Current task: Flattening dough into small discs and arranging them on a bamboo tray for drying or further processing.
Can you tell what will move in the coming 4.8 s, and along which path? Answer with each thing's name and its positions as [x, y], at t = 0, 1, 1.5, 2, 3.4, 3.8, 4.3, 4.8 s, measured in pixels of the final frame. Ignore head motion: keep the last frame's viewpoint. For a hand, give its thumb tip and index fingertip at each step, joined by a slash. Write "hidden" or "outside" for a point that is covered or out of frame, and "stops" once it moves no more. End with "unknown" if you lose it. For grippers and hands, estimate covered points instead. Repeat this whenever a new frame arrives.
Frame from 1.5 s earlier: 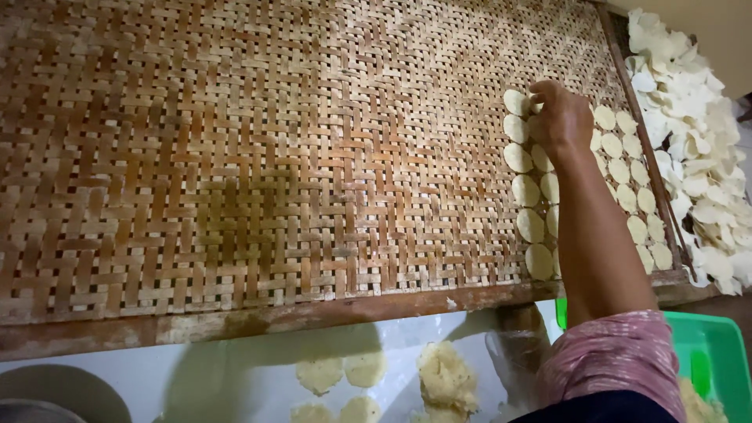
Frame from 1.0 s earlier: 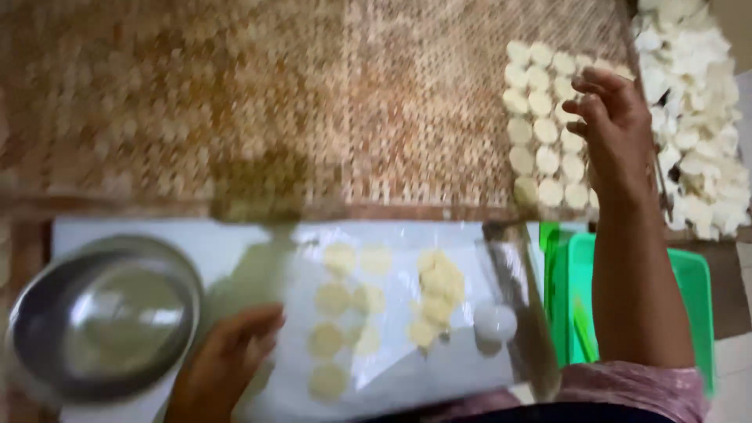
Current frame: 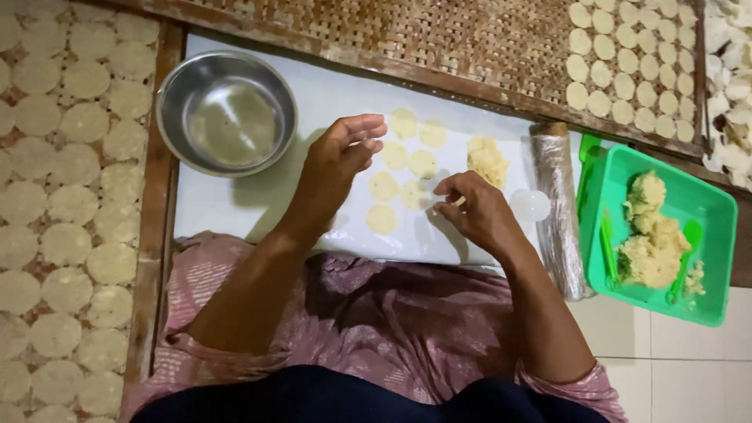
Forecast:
flat round dough disc: [431, 133] [431, 133] [431, 133] [431, 133] [433, 136] [434, 134] [434, 136] [516, 101]
right hand: [442, 212]/[441, 194] [374, 236]/[377, 221] [384, 222]/[382, 214] [485, 162]/[475, 148] [441, 139]/[437, 128] [444, 135]/[437, 131] [436, 140]/[444, 128] [538, 91]/[538, 78]

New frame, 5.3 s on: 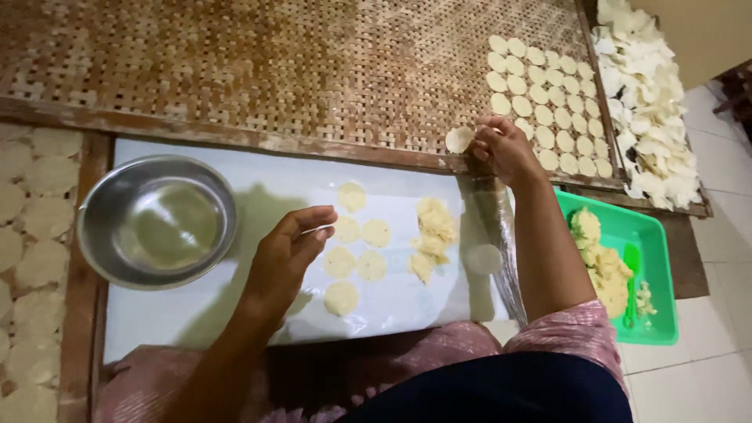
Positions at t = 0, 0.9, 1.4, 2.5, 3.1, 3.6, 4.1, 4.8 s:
flat round dough disc: [458, 140] [488, 146] [486, 147] [485, 141] stops
left hand: [326, 236]/[329, 211] [328, 236]/[334, 209] [328, 235]/[334, 210] [332, 230]/[333, 207] [321, 221]/[323, 197] stops
right hand: [479, 131]/[483, 122] [509, 140]/[510, 131] [508, 151]/[504, 138] [518, 158]/[504, 134] [388, 236]/[387, 225] [375, 239]/[374, 222] [376, 237]/[370, 221] [388, 228]/[380, 217]

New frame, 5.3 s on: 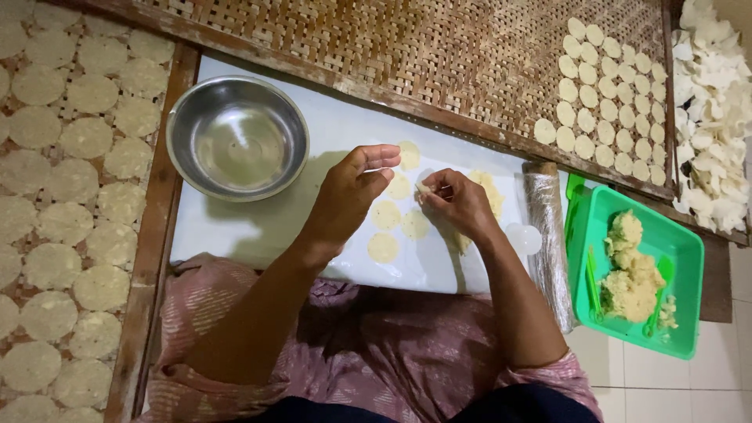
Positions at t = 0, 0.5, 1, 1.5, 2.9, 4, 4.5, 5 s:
flat round dough disc: [423, 189] [455, 170] [530, 78] [547, 89] [554, 94] [540, 94] stops
left hand: [389, 169]/[395, 148] [391, 168]/[393, 145] [400, 167]/[400, 149] [396, 171]/[405, 155] [397, 176]/[406, 160] [385, 154]/[388, 135] stops
right hand: [429, 202]/[427, 186] [471, 168]/[471, 154] [555, 71]/[559, 68] [569, 86]/[568, 81] [559, 113]/[566, 94] [436, 164]/[437, 149] [417, 163]/[420, 151] [422, 153]/[420, 150]

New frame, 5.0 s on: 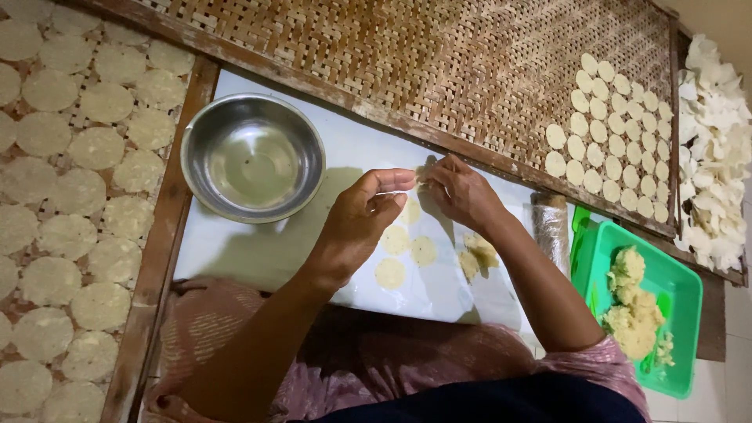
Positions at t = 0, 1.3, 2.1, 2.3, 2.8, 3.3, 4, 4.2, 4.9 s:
flat round dough disc: [421, 180] [421, 180] [427, 181] [428, 181] [428, 181] [436, 188] [593, 108] [591, 106] [580, 108]
right hand: [433, 186]/[431, 182] [509, 214]/[499, 199] [439, 183]/[425, 168] [436, 181]/[422, 170] [432, 183]/[432, 172] [451, 188]/[447, 175] [611, 104]/[599, 102] [607, 101]/[597, 102] [585, 106]/[577, 105]

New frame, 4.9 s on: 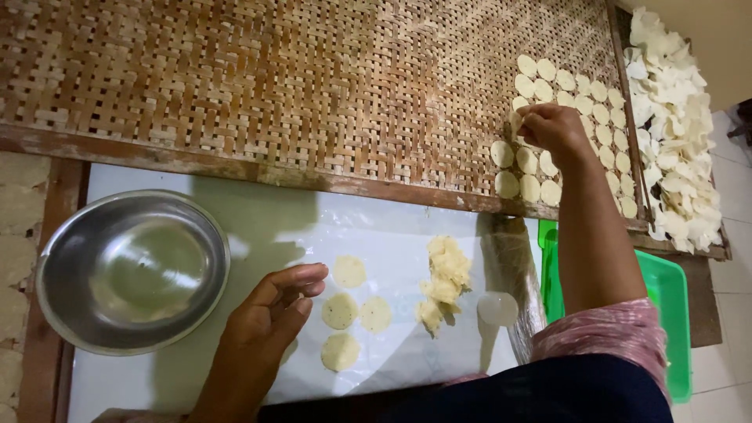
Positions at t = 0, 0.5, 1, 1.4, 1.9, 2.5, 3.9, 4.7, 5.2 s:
flat round dough disc: [517, 125] [505, 116] [502, 121] stops
flat round dough disc: [340, 351] [340, 351] [340, 351] [340, 351] [340, 351] [340, 351] [322, 366] [316, 363] [321, 357]
left hand: [305, 311]/[319, 279] [308, 312]/[320, 281] [311, 315]/[324, 282] [312, 317]/[325, 283] [311, 322]/[323, 286] [296, 314]/[306, 280] [292, 322]/[300, 287] [290, 317]/[301, 277] [302, 311]/[305, 270]
right hand: [524, 118]/[517, 117] [503, 125]/[505, 107] [492, 126]/[504, 116] [507, 118]/[499, 117] [500, 125]/[502, 113] [493, 141]/[501, 129] [325, 383]/[318, 358] [328, 374]/[321, 375] [325, 370]/[325, 365]

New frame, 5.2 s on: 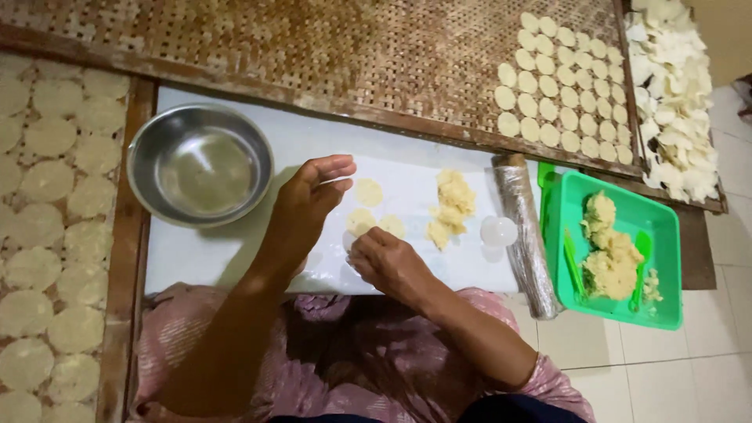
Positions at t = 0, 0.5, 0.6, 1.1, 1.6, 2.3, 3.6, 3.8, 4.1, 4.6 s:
flat round dough disc: [354, 246] [373, 241] [379, 246] [457, 192] [537, 51] [517, 44] stops
left hand: [345, 183]/[347, 157] [349, 193]/[353, 160] [350, 193]/[351, 162] [352, 186]/[350, 162] [338, 181]/[347, 165] [330, 190]/[337, 166] [337, 188]/[344, 167] [341, 171]/[348, 150] [331, 161]/[332, 142] [324, 164]/[330, 140]
right hand: [356, 261]/[355, 256] [374, 257]/[371, 244] [383, 254]/[377, 242] [494, 176]/[478, 173] [557, 38]/[552, 35] [539, 36]/[536, 34] [535, 67]/[532, 51] [551, 57]/[542, 36] [441, 148]/[440, 137] [366, 239]/[369, 218]

